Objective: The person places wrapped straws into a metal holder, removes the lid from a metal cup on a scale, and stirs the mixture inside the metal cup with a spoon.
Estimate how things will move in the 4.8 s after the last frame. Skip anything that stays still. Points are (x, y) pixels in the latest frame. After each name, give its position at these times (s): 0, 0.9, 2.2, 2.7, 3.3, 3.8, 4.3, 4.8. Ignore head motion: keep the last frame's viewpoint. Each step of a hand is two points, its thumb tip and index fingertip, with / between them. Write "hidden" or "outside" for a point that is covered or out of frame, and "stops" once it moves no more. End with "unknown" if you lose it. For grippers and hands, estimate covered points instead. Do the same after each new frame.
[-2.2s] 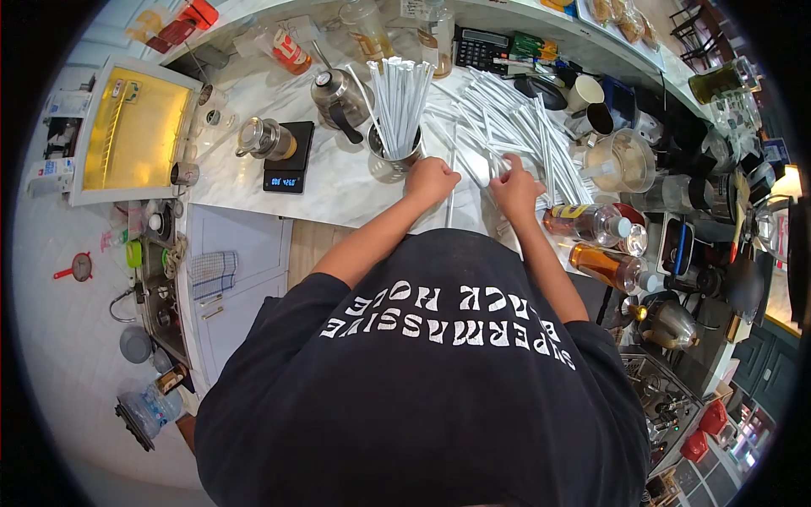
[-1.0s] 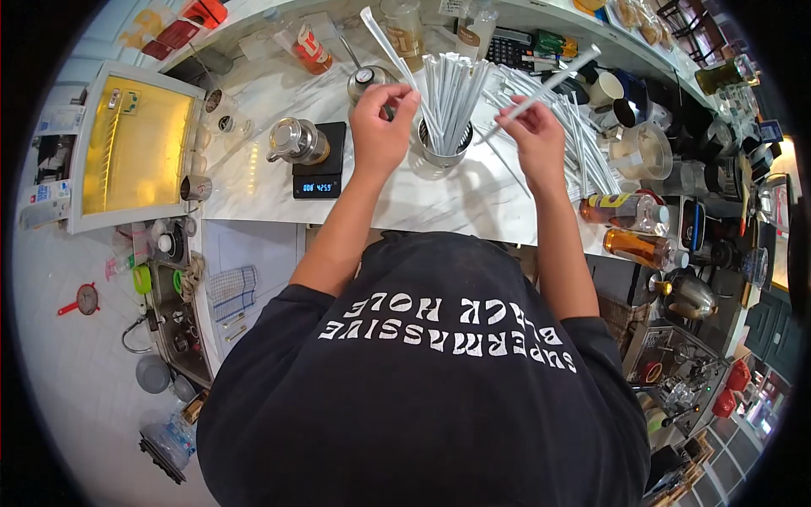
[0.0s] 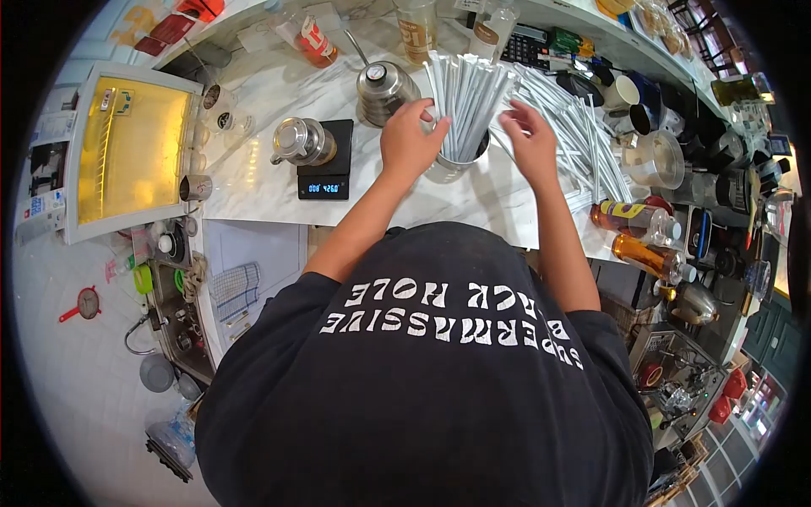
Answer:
white wrapped straw: hidden (607, 160) (578, 118) hidden hidden hidden hidden hidden
white wrapped straw: hidden (539, 175) (447, 109) hidden hidden hidden hidden hidden
white wrapped straw: hidden hidden hidden hidden (578, 127) (608, 147) (622, 167) (591, 154)
white wrapped straw: hidden hidden hidden hidden (565, 155) (563, 156) (563, 164) (488, 158)
left hand: (446, 120)/(431, 106) (545, 185)/(546, 171) (457, 124)/(447, 117) (428, 147)/(414, 131) (551, 175)/(549, 158) (551, 163)/(544, 157) (544, 166)/(540, 157) (456, 141)/(444, 134)
right hand: (502, 118)/(510, 105) (587, 202)/(588, 202) (548, 148)/(550, 135) (540, 159)/(549, 139) (578, 166)/(583, 156) (592, 189)/(596, 182) (592, 197)/(600, 185) (562, 172)/(566, 165)

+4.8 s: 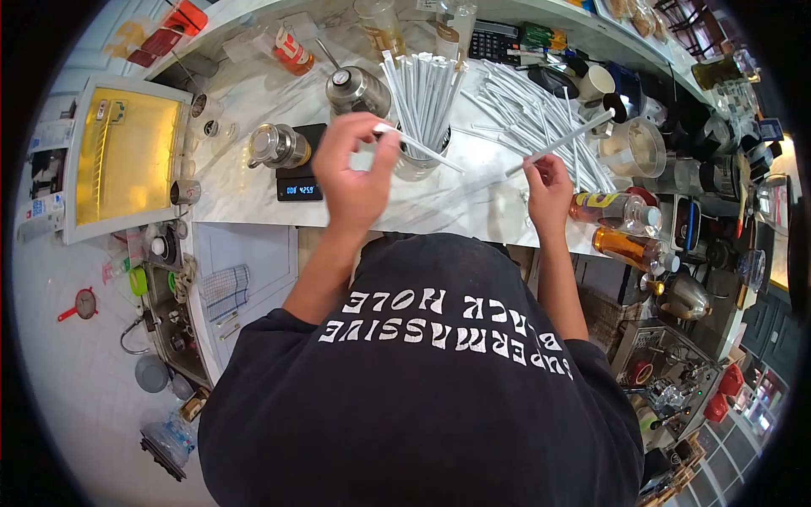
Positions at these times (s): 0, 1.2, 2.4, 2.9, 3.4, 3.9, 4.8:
perforated metal straw holder: (421, 153) (474, 162) (486, 160) stops
round metal lid: (266, 143) (266, 143) (266, 143) (264, 142) (342, 164) (354, 180) hidden
left hand: (395, 134)/(383, 129) (450, 178)/(439, 156) (242, 186)/(238, 177) (241, 180)/(241, 169) (248, 185)/(246, 173) (256, 197)/(252, 186) (185, 195)/(183, 184)
right hand: (527, 163)/(532, 156) (491, 181)/(496, 165) (263, 168)/(248, 129) (258, 163)/(246, 123) (318, 175)/(339, 146) (341, 196)/(348, 172) (177, 112)/(186, 100)

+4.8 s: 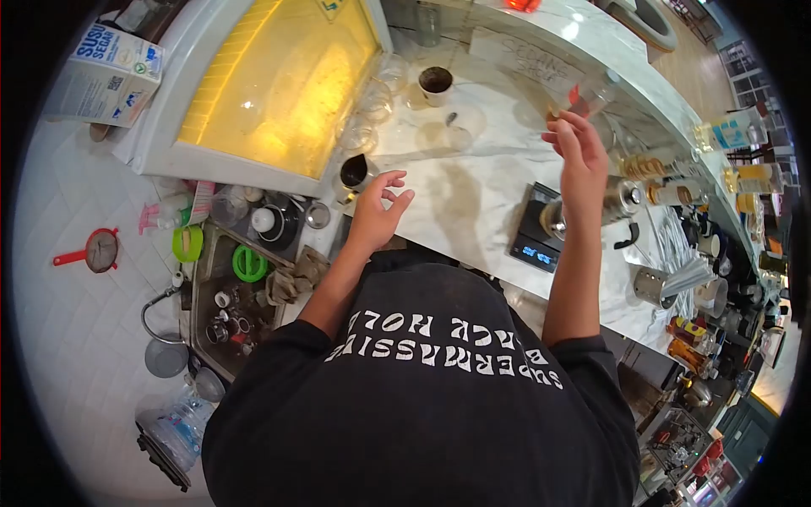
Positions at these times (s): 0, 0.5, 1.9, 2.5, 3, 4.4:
long metal bar spoon: (553, 108) (465, 32) (535, 105) (624, 234) (650, 264) (626, 264)
white paper cup with dark contents: (436, 85) (436, 85) (442, 91) (529, 189) (558, 220) (479, 194)
left hand: (412, 195)/(403, 174) (411, 138)/(398, 114) (450, 113)/(427, 63) (523, 213)/(527, 156) (558, 240)/(553, 193) (486, 214)/(467, 187)
right hand: (558, 124)/(557, 112) (469, 57)/(479, 60) (514, 91)/(497, 95) (611, 217)/(587, 211) (659, 260)/(636, 248) (622, 256)/(616, 249)

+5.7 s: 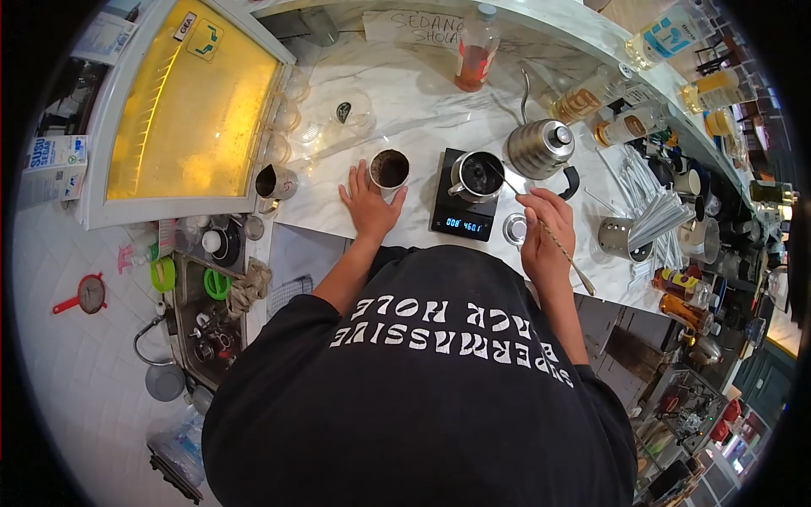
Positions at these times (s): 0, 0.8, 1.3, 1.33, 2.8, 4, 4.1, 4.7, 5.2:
long metal bar spoon: (539, 223) (539, 223) (541, 220) (543, 220) (545, 216) (551, 208) (554, 207) (542, 217) (539, 221)

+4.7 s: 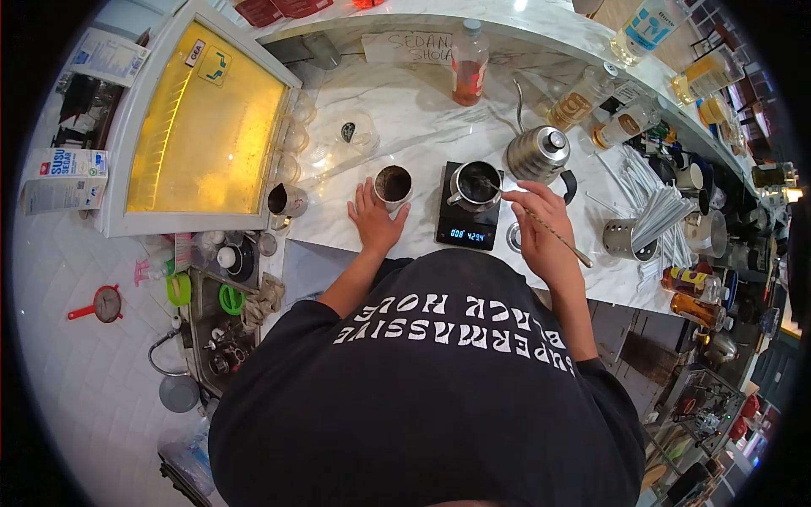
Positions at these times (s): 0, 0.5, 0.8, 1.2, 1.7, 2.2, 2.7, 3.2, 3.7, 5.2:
long metal bar spoon: (535, 218) (533, 222) (528, 232) (530, 237) (522, 232) (520, 233) (511, 237) stops
right hand: (514, 206)/(508, 199) (512, 211)/(507, 202) (513, 219)/(507, 207) (515, 224)/(511, 213) (506, 220)/(506, 209) (504, 220)/(504, 211) (500, 222)/(500, 215) (505, 220)/(503, 210) (501, 230)/(499, 221) (501, 221)/(497, 211)

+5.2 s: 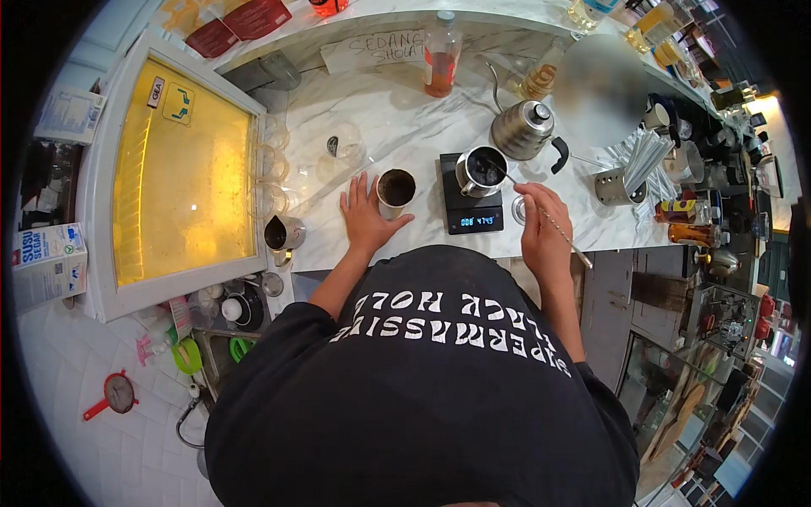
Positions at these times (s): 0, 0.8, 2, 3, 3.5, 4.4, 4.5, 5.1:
long metal bar spoon: (539, 209) (540, 208) (547, 203) (543, 204) (550, 204) (556, 203) (560, 206) (551, 210)
right hand: (526, 197)/(518, 189) (528, 197)/(519, 189) (532, 191)/(524, 184) (533, 195)/(523, 188) (541, 196)/(530, 190) (548, 195)/(535, 190) (552, 199)/(540, 193) (534, 198)/(526, 195)

